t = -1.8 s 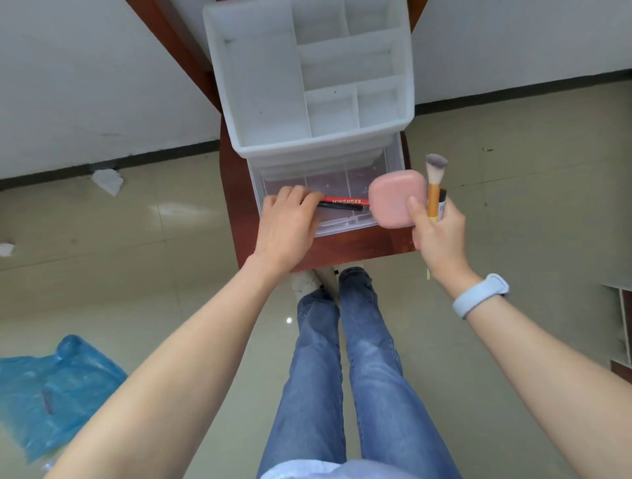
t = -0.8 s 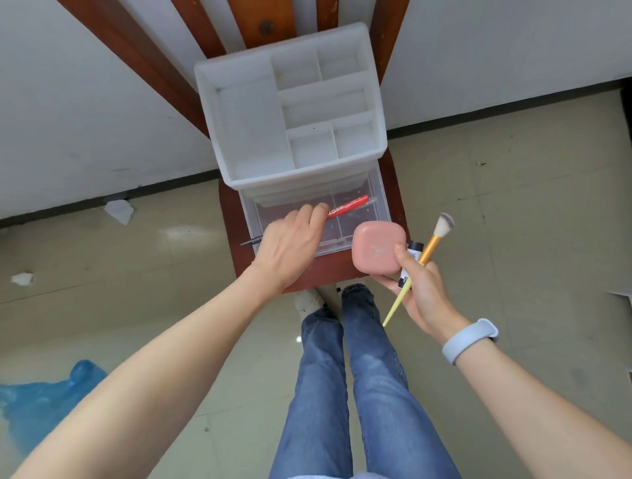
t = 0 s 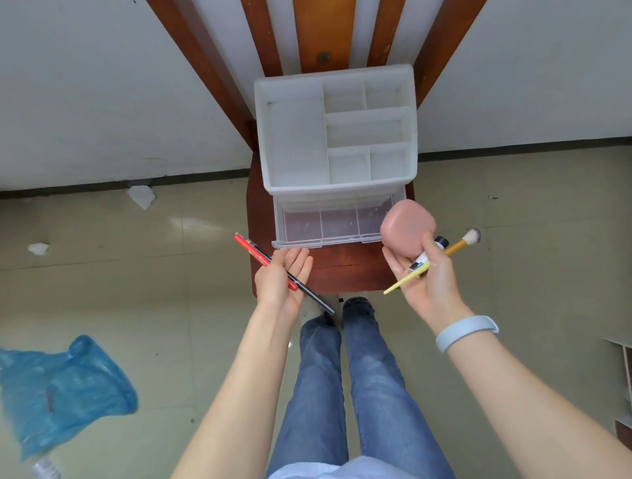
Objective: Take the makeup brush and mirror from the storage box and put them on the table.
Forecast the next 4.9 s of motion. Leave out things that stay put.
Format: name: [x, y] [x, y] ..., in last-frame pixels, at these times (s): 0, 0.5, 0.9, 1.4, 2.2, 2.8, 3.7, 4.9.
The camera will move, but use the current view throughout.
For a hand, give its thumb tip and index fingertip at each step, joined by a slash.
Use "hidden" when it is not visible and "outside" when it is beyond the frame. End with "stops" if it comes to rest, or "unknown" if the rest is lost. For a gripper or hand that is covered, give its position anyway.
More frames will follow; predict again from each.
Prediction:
pink cushion compact with mirror: [407, 228] [422, 176] [387, 226] [231, 429] outside outside outside outside
yellow-handled makeup brush: [434, 260] [434, 213] [428, 242] [255, 401] outside outside outside outside
small black-and-white tube: [427, 256] [427, 209] [420, 242] [234, 404] outside outside outside hidden
red cosmetic pencil: [265, 261] [262, 211] [255, 231] outside outside outside outside outside
black cosmetic pencil: [293, 279] [289, 224] [288, 291] outside outside outside outside outside
clear plastic drawer: [339, 222] [339, 197] [334, 199] [334, 199] hidden hidden hidden hidden
left hand: [287, 251]/[299, 248] [277, 194]/[290, 191] [278, 246]/[288, 240] outside outside outside outside outside
right hand: [417, 230]/[407, 230] [426, 181]/[405, 186] [398, 225]/[396, 227] [217, 426]/[218, 418] outside outside outside outside

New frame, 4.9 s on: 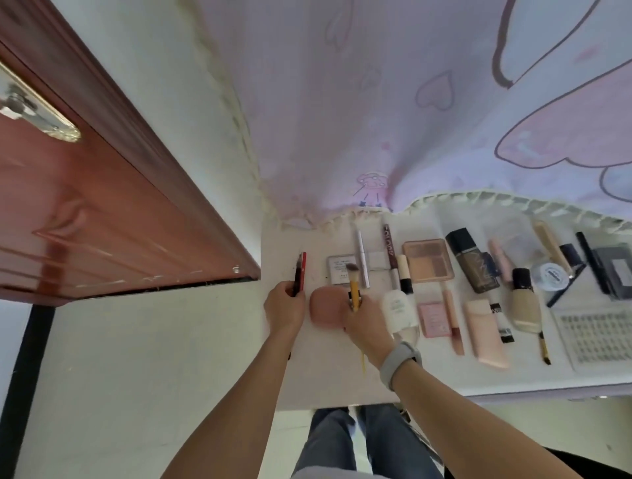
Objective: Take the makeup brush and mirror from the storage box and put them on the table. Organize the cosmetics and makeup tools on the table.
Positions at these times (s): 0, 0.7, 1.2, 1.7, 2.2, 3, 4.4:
pink cushion compact with mirror: [330, 307] [334, 307] [334, 307] [334, 307] [334, 307] [334, 313] [413, 390]
yellow-handled makeup brush: [357, 301] [422, 245] [411, 232] [423, 220] [428, 225] [442, 227] [442, 227]
red cosmetic pencil: [302, 274] [313, 240] [322, 245] [323, 263] stops
black cosmetic pencil: [296, 284] [315, 247] [318, 250] [323, 273] stops
left hand: [301, 291]/[299, 284] [316, 250]/[309, 246] [319, 251]/[307, 248] [370, 259]/[361, 253] [383, 253]/[371, 243] [342, 358]/[306, 343] [412, 429]/[412, 390]
right hand: [347, 305]/[344, 309] [411, 241]/[414, 246] [418, 229]/[405, 218] [434, 222]/[419, 214] [439, 229]/[424, 223] [344, 333]/[329, 303] [432, 396]/[415, 383]

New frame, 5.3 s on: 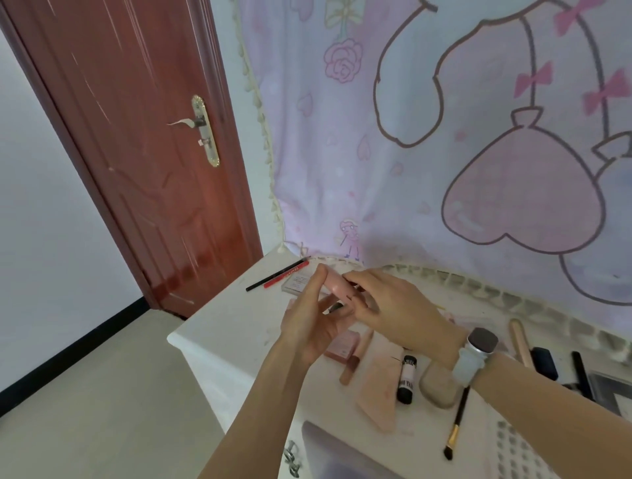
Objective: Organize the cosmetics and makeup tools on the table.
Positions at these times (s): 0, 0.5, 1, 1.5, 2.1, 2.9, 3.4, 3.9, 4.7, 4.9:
pink cushion compact with mirror: [339, 289] [275, 301] [249, 303] [233, 298] [227, 296] stops
pink lip gloss tube: hidden hidden [290, 319] [290, 319] [288, 319] [258, 330] [268, 322] [261, 324] [258, 327] [262, 332]
left hand: [332, 265]/[350, 283] [254, 284]/[281, 295] [242, 306]/[220, 288] [229, 313]/[227, 300] [227, 320]/[218, 302] [271, 330]/[263, 310] [262, 313]/[270, 325] [261, 317]/[265, 324] [264, 324]/[264, 325] [265, 332]/[264, 324]
right hand: [348, 292]/[337, 269] [284, 274]/[273, 267] [263, 267]/[267, 279] [242, 264]/[245, 274] [266, 324]/[271, 300] [261, 305]/[263, 308] [272, 299]/[276, 310] [266, 313]/[263, 310] [270, 323]/[264, 311] [275, 321]/[267, 311]

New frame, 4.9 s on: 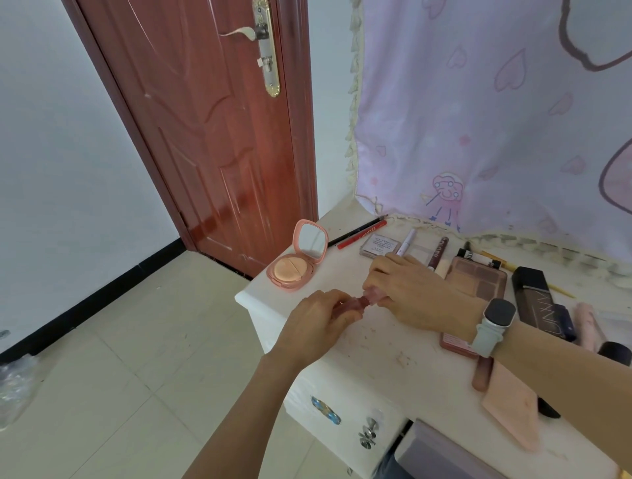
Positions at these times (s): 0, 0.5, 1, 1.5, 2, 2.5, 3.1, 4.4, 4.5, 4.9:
pink lip gloss tube: [352, 305] [345, 299] [315, 286] stops
pink lip gloss cap with applicator: [373, 295] [369, 290] [377, 259] [325, 277] stops
white oval cosmetic bottle: hidden hidden hidden hidden hidden hidden [394, 304] [373, 313] [374, 316] [366, 318]
shiny metallic bottle cap: [415, 317] [415, 317] [415, 317] [415, 317] [415, 317] [415, 317] [431, 293] [408, 302] [408, 306] [396, 306]
left hand: [359, 307]/[353, 296] [352, 299]/[345, 292] [319, 288]/[313, 280] [317, 290]/[307, 283] [323, 290]/[303, 280] [378, 328]/[375, 317] [400, 332]/[380, 272] [353, 296]/[356, 312] [358, 298]/[357, 321] [349, 302]/[343, 301]
right hand: [368, 295]/[356, 281] [375, 309]/[367, 291] [368, 263]/[366, 258] [326, 282]/[332, 277] [339, 266]/[330, 252] [394, 320]/[389, 270] [405, 289]/[400, 273] [401, 282]/[394, 279] [395, 285]/[392, 297] [391, 307]/[379, 292]

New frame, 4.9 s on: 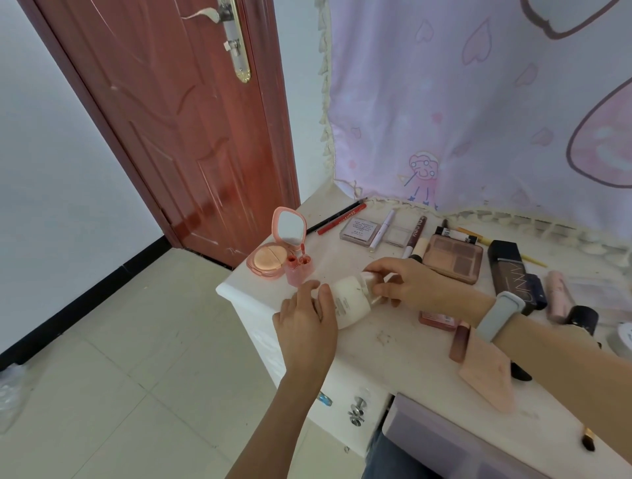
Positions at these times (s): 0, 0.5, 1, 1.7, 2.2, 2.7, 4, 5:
black cosmetic pencil: [334, 217] [334, 217] [334, 217] [334, 217] [315, 221] [352, 144] [350, 166] [345, 185]
white oval cosmetic bottle: [347, 300] [337, 304] [334, 288] [329, 291] stops
shiny metallic bottle cap: [375, 286] [379, 267] [363, 292] stops
left hand: [327, 285]/[323, 285] [349, 316]/[331, 283] [333, 300]/[317, 278] [290, 217]/[287, 208] [282, 188]/[286, 185] [323, 165]/[317, 149] [282, 183]/[300, 160] [339, 210]/[336, 187]
right hand: [370, 288]/[358, 274] [375, 268]/[366, 249] [362, 287]/[359, 281] [352, 205]/[342, 206] [314, 218]/[314, 218] [359, 127]/[357, 117] [363, 166]/[375, 147] [358, 200]/[350, 200]

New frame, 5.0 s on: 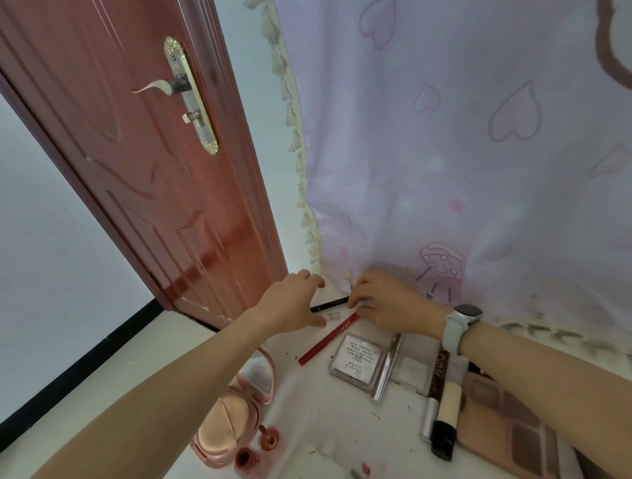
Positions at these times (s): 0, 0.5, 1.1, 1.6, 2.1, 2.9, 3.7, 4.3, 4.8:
red cosmetic pencil: [331, 337] [344, 320] [368, 303] [379, 317] [375, 294] [353, 312] [338, 338] stops
black cosmetic pencil: [331, 304] [341, 311] stops
small clear square makeup case: [357, 360] [357, 360] [357, 360] [357, 360] [357, 360] [357, 360] [366, 334] outside outside
small red pencil cap: hidden hidden hidden hidden [302, 310] [335, 324] [330, 335] stops
left hand: [329, 318]/[325, 282] [328, 309]/[326, 290] [347, 297]/[349, 290] [360, 345]/[352, 285] [305, 320]/[305, 291] [342, 319]/[329, 300] [276, 308]/[290, 308] outside outside
right hand: [354, 304]/[344, 302] [366, 302]/[362, 302] [388, 284]/[379, 304] [410, 295]/[398, 309] [402, 287]/[389, 284] [365, 293]/[360, 287] [345, 356]/[348, 281] outside outside

